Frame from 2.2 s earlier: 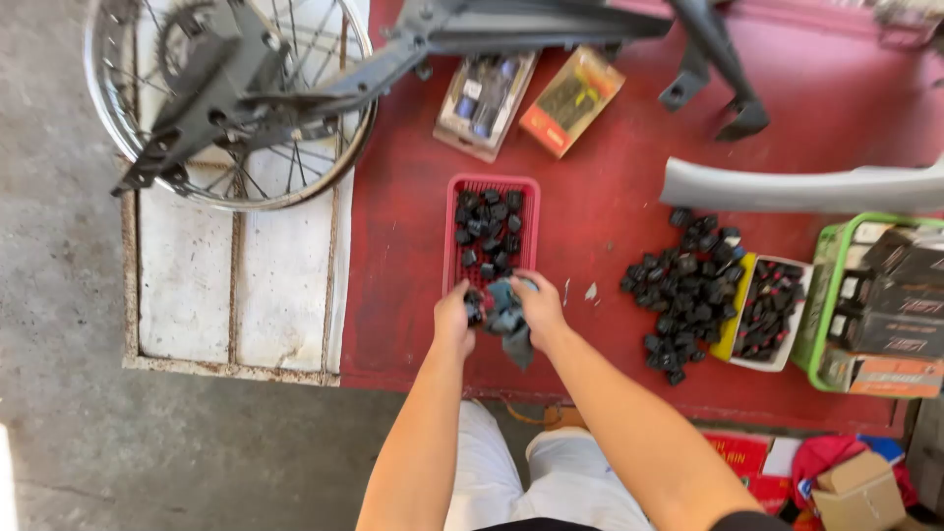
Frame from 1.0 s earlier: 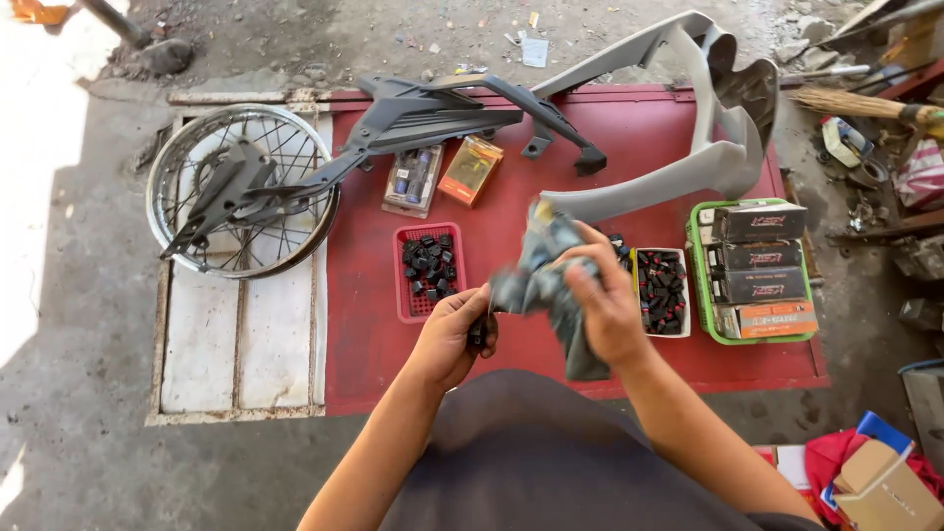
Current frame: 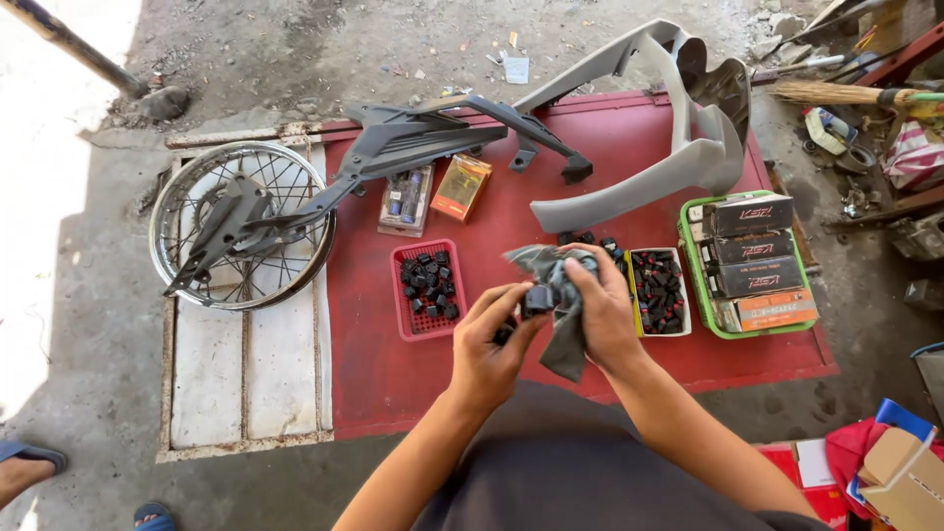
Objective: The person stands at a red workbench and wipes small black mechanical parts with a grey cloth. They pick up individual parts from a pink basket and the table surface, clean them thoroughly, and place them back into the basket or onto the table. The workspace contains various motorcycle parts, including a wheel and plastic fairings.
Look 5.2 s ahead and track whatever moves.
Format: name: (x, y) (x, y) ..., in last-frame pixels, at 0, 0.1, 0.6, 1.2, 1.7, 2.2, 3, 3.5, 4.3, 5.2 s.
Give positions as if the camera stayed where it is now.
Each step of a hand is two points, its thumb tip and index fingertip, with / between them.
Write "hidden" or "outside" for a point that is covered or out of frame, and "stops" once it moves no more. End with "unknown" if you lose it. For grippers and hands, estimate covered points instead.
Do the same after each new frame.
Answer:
grey cloth: (561, 302) (566, 302) (555, 317) (564, 331) (553, 292) (547, 319) (551, 315) (591, 299) (577, 299) (548, 346)
small black plastic switch: (538, 299) (528, 297) (525, 303) (543, 299) (514, 304) (527, 307) (518, 304) (519, 312) (522, 316) (450, 307)
small black plastic switch: (501, 335) (495, 332) (492, 338) (512, 332) (499, 327) (497, 338) (487, 332) (480, 340) (493, 343) (429, 332)
left hand: (549, 317)/(532, 284) (536, 312)/(521, 282) (535, 317)/(521, 291) (556, 318)/(533, 280) (526, 304)/(520, 290) (537, 319)/(518, 290) (530, 321)/(513, 310) (522, 327)/(509, 305) (517, 330)/(513, 302) (455, 314)/(445, 303)
right hand: (568, 259)/(556, 246) (565, 270)/(557, 245) (545, 288)/(534, 262) (543, 279)/(532, 267) (566, 282)/(543, 250) (541, 262)/(526, 270) (540, 284)/(537, 267) (595, 251)/(583, 239) (587, 268)/(575, 255) (497, 294)/(518, 319)

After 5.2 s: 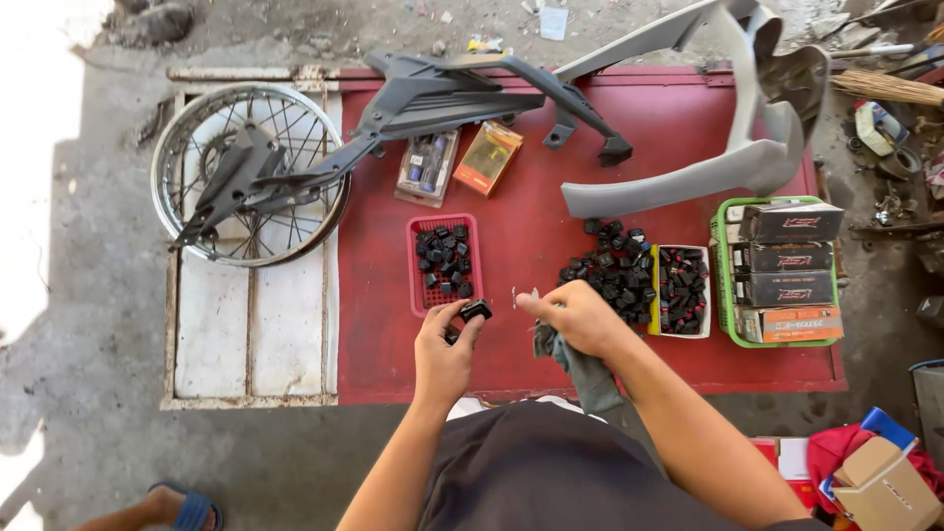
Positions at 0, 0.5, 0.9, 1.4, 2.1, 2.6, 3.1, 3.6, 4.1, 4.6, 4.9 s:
grey cloth: (578, 369) (480, 328) (466, 321) (513, 282) (588, 331) (591, 372) (598, 381) (619, 364) (635, 332) (626, 365) (637, 397)
small black plastic switch: (475, 311) (455, 291) (448, 282) hidden hidden hidden hidden hidden hidden hidden hidden
small black plastic switch: (450, 336) (451, 316) (451, 302) (451, 288) (558, 333) (565, 331) (571, 328) (578, 325) (592, 334) (600, 337) (601, 344)
left hand: (479, 321)/(469, 306) (455, 296)/(450, 298) (448, 288)/(440, 292) (458, 292)/(449, 278) (580, 348)/(587, 315) (580, 317)/(581, 348) (579, 337)/(585, 348) (572, 332)/(567, 341) (595, 346)/(583, 318) (601, 364)/(589, 331) (608, 368)/(612, 347)
right hand: (528, 306)/(547, 333) (454, 293)/(459, 288) (450, 280)/(456, 279) (520, 270)/(537, 245) (573, 285)/(571, 274) (595, 335)/(593, 303) (580, 351)/(587, 302) (611, 338)/(624, 282) (657, 288)/(645, 270) (619, 317)/(620, 299) (616, 367)/(616, 312)

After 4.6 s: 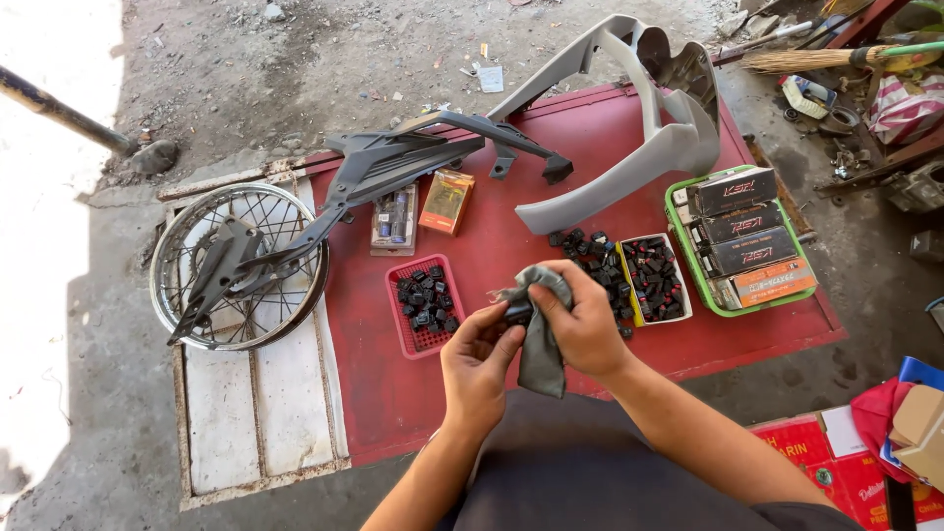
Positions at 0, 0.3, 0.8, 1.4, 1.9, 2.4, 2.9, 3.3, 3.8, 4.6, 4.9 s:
grey cloth: (541, 327) (537, 342) (535, 323) (535, 328) (521, 350) (501, 353) (457, 356) (444, 344) (556, 344) (565, 333) (568, 328)
small black plastic switch: (518, 311) (513, 314) (504, 319) (505, 316) (490, 316) (447, 337) (433, 332) (414, 311) hidden hidden hidden
left hand: (523, 333)/(509, 309) (520, 330)/(512, 309) (517, 326)/(496, 307) (513, 319)/(502, 304) (508, 326)/(492, 305) (456, 345)/(443, 331) (441, 336)/(431, 336) (414, 313)/(405, 304) (539, 309)/(520, 283) (539, 309)/(541, 282) (541, 306)/(540, 292)
right hand: (525, 289)/(523, 275) (512, 320)/(507, 280) (531, 286)/(519, 266) (529, 289)/(522, 265) (496, 326)/(496, 291) (484, 323)/(469, 320) (436, 327)/(443, 329) (424, 308)/(422, 305) (554, 310)/(564, 298) (557, 316)/(552, 305) (557, 303)/(553, 293)

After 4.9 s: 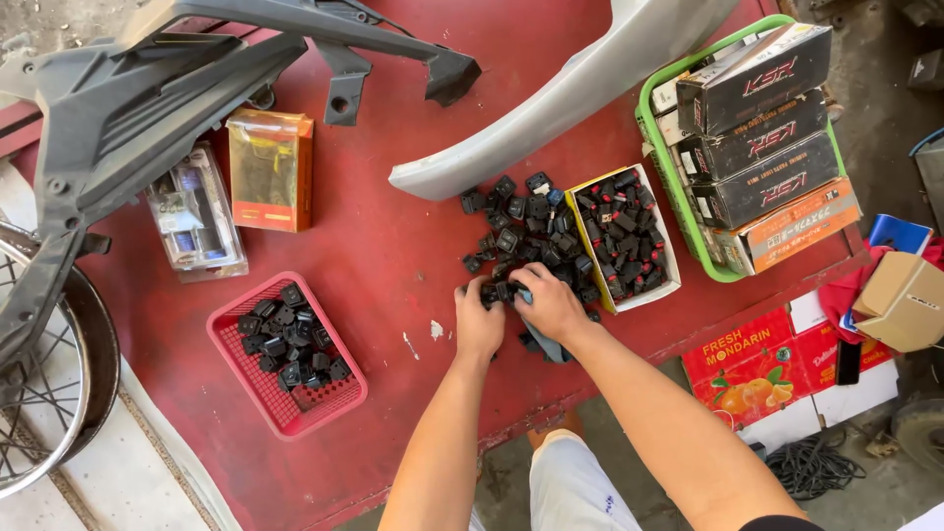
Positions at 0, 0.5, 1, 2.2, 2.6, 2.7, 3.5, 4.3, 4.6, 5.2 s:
grey cloth: (540, 336) (542, 345) (545, 424) outside outside outside outside outside outside outside
handful of small black plastic switches: (499, 292) (502, 302) (501, 342) outside outside outside outside outside outside outside
left hand: (497, 305)/(490, 278) (477, 286)/(496, 279) (479, 305)/(511, 291) outside outside outside outside outside outside outside
right hand: (518, 298)/(510, 281) (500, 315)/(497, 290) (491, 367)/(475, 327) outside outside outside outside unknown

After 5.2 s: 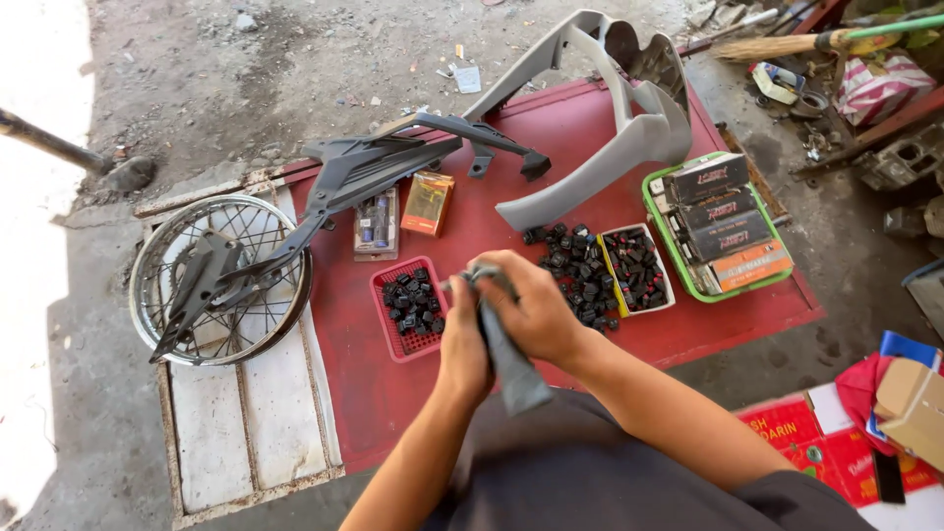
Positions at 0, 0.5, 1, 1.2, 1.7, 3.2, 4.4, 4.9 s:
grey cloth: (507, 347) (526, 299) (498, 353) (529, 312) (520, 342) (540, 341) (506, 351) (504, 349)
left hand: (461, 269)/(505, 298) (477, 306)/(493, 334) (481, 311)/(496, 350) (490, 322)/(494, 356) (506, 348)/(493, 373) (516, 320)/(491, 288) (489, 316)/(484, 287) (487, 313)/(485, 286)
right hand: (477, 285)/(470, 262) (510, 233)/(494, 240) (477, 289)/(464, 279) (510, 255)/(496, 236) (481, 292)/(477, 264) (514, 276)/(504, 291) (483, 309)/(482, 286) (488, 300)/(481, 284)

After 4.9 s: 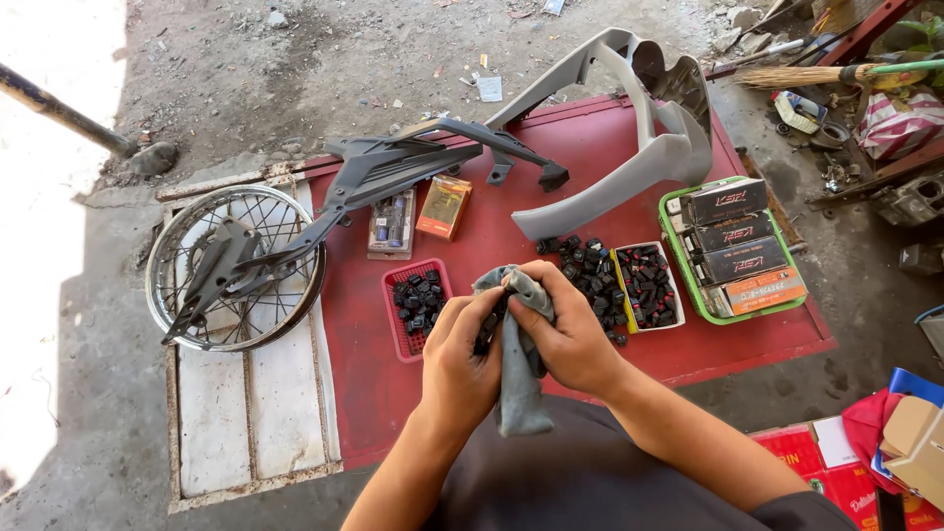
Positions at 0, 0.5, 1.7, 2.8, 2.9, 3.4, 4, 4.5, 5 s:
grey cloth: (519, 351) (535, 331) (459, 376) (515, 347) (527, 345) (528, 323) (580, 278) (554, 285) (566, 269)
handful of small black plastic switches: (490, 327) (498, 306) (440, 349) (484, 313) (497, 313) (499, 322) (524, 309) (516, 325) (505, 301)
left hand: (505, 314)/(506, 287) (510, 297)/(496, 277) (441, 346)/(442, 350) (477, 301)/(486, 303) (490, 298)/(503, 298) (524, 313)/(522, 289) (522, 310)/(523, 298) (546, 323)/(539, 297) (521, 303)/(510, 290)
right hand: (506, 301)/(500, 285) (531, 285)/(519, 269) (438, 345)/(442, 342) (501, 319)/(497, 287) (512, 317)/(510, 284) (528, 302)/(521, 270) (636, 236)/(608, 246) (563, 279)/(564, 305) (581, 253)/(574, 256)

